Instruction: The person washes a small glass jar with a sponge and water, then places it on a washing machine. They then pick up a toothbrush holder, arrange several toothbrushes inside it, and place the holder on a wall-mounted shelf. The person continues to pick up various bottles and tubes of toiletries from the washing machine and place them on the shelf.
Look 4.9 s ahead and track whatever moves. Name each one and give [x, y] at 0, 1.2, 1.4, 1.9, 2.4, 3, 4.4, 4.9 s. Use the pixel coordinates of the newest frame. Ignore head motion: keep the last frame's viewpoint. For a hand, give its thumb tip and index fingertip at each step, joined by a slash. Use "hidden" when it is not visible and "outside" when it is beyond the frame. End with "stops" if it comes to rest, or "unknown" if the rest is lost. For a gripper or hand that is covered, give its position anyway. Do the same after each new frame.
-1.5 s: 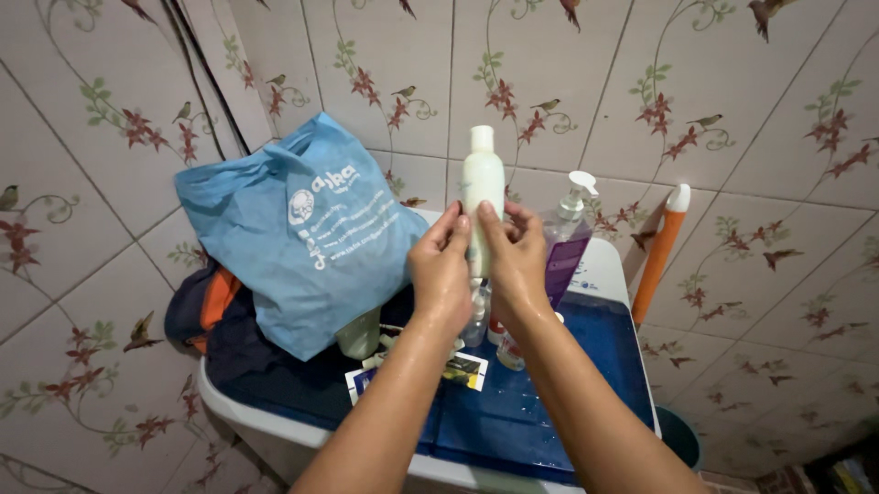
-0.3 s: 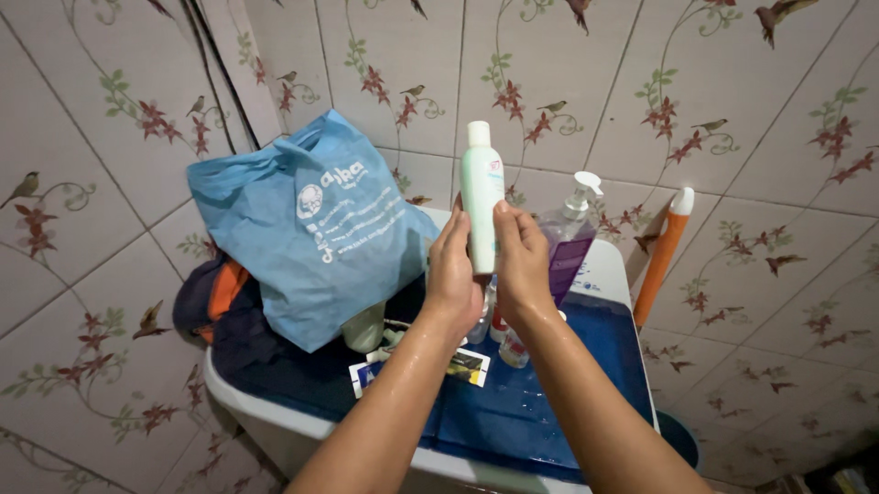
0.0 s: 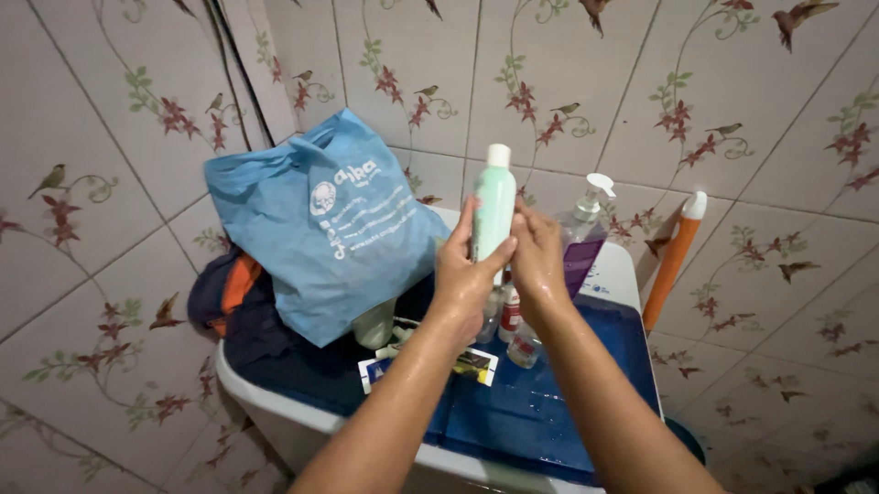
white lotion bottle with floral label: [493, 213] [515, 228] [541, 217] [745, 275] outside outside outside outside
left hand: [514, 245]/[476, 196] [499, 252]/[494, 236] [520, 247]/[510, 229] [669, 276]/[688, 290] [836, 369]/[837, 353] outside outside outside
right hand: [521, 212]/[519, 209] [545, 199]/[516, 192] [527, 216]/[559, 178] [685, 203]/[672, 211] outside/[800, 286] outside outside outside

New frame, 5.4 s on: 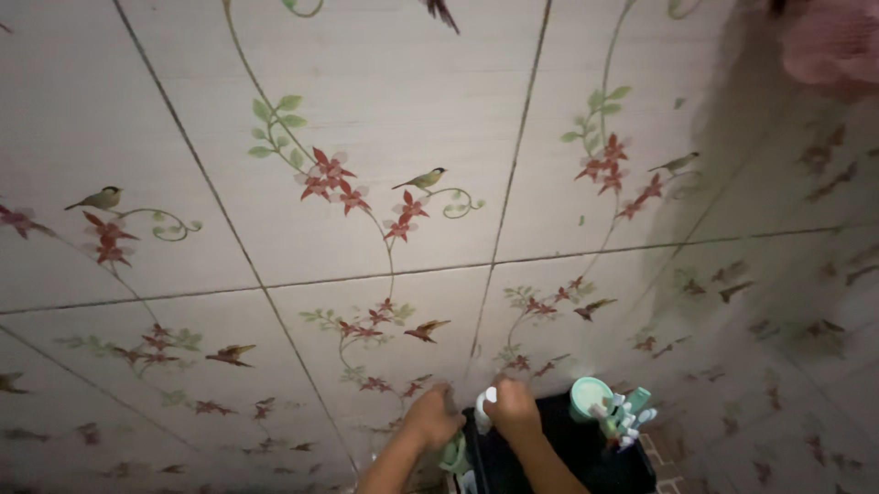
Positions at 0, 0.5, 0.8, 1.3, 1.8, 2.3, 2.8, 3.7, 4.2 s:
white lotion bottle with floral label: [485, 410] [487, 417] [489, 417] [503, 437] stops
left hand: [462, 420]/[446, 387] [474, 415]/[457, 385] [482, 418]/[463, 387] [480, 419]/[462, 378] [454, 461]/[447, 402] outside unknown
right hand: [487, 398]/[495, 384] [491, 409]/[501, 390] [503, 405]/[501, 391] [524, 398]/[523, 387] [541, 443]/[537, 420] [347, 471]/[339, 426] outside outside outside

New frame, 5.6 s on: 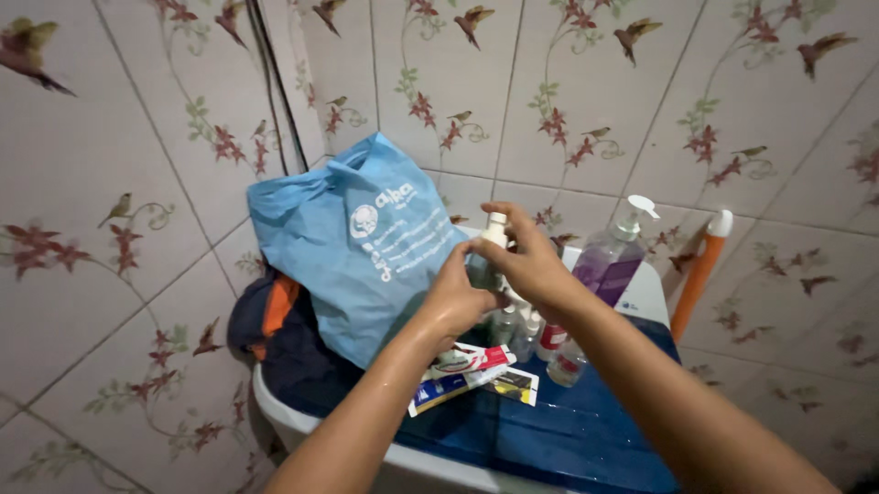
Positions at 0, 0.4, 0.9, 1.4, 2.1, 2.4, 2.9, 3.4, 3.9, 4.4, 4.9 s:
small clear greenish bottle with cream cap: [486, 258] [478, 266] [497, 266] [544, 262] outside outside outside outside outside outside hidden
left hand: [505, 301]/[484, 246] [477, 320]/[483, 246] [499, 260]/[507, 254] [502, 248]/[527, 272] outside outside outside outside outside outside outside
right hand: [476, 245]/[484, 209] [483, 245]/[497, 204] [508, 244]/[523, 209] [562, 239]/[576, 216] outside outside outside outside outside outside outside

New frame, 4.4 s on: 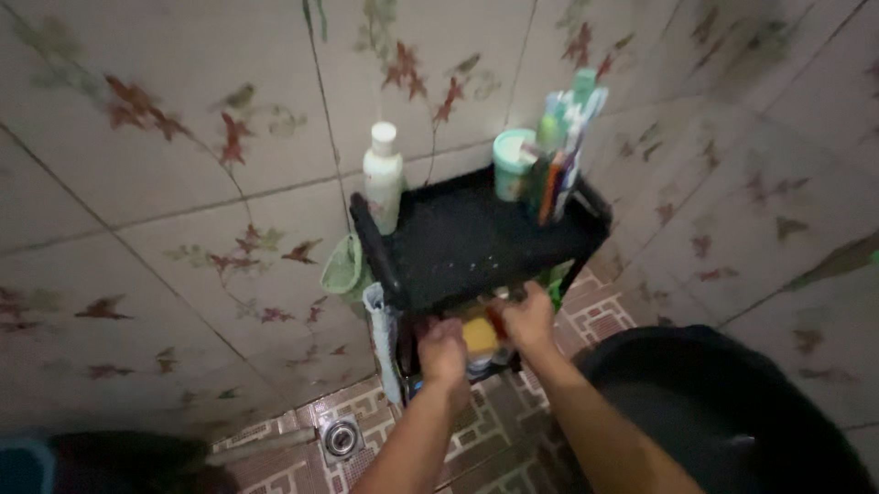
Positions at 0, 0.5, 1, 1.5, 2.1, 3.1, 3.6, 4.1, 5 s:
left hand: [456, 334]/[462, 326] [453, 320]/[464, 321] [469, 326]/[476, 322] [520, 165]/[541, 168] unknown
right hand: [496, 305]/[506, 295] [463, 298]/[471, 265] [476, 325]/[485, 323] [546, 192]/[505, 160] unknown

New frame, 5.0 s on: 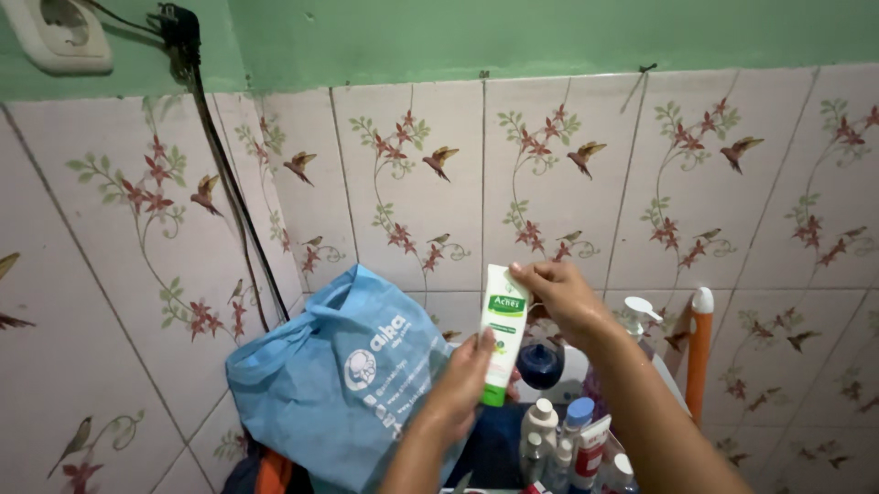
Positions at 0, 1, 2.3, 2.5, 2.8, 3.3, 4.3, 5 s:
white and green Acnes face wash tube: [503, 333] [493, 325] [780, 353] outside outside outside outside outside
left hand: [488, 330]/[509, 346] [464, 320]/[507, 328] [751, 344]/[808, 361] outside outside outside outside outside
right hand: [514, 268]/[509, 290] [520, 310]/[500, 329] [829, 338]/[790, 359] outside outside outside outside outside

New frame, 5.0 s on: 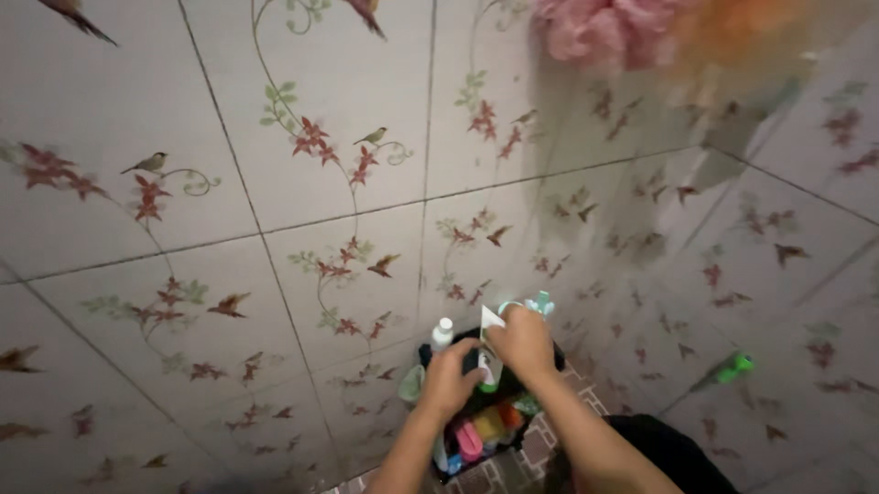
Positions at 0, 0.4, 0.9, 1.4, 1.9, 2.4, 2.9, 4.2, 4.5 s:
white and green Acnes face wash tube: [490, 349] [458, 356] [452, 366] [456, 363] [444, 358] [444, 358] hidden hidden hidden
left hand: [481, 374]/[477, 345] [426, 357]/[433, 348] [427, 353]/[436, 346] [441, 361]/[447, 349] [439, 361]/[443, 346] outside/[185, 467] unknown
right hand: [496, 333]/[505, 333] [466, 348]/[474, 350] [458, 358]/[464, 359] [462, 362]/[470, 344] [466, 347]/[463, 328] [197, 457]/[178, 435] unknown

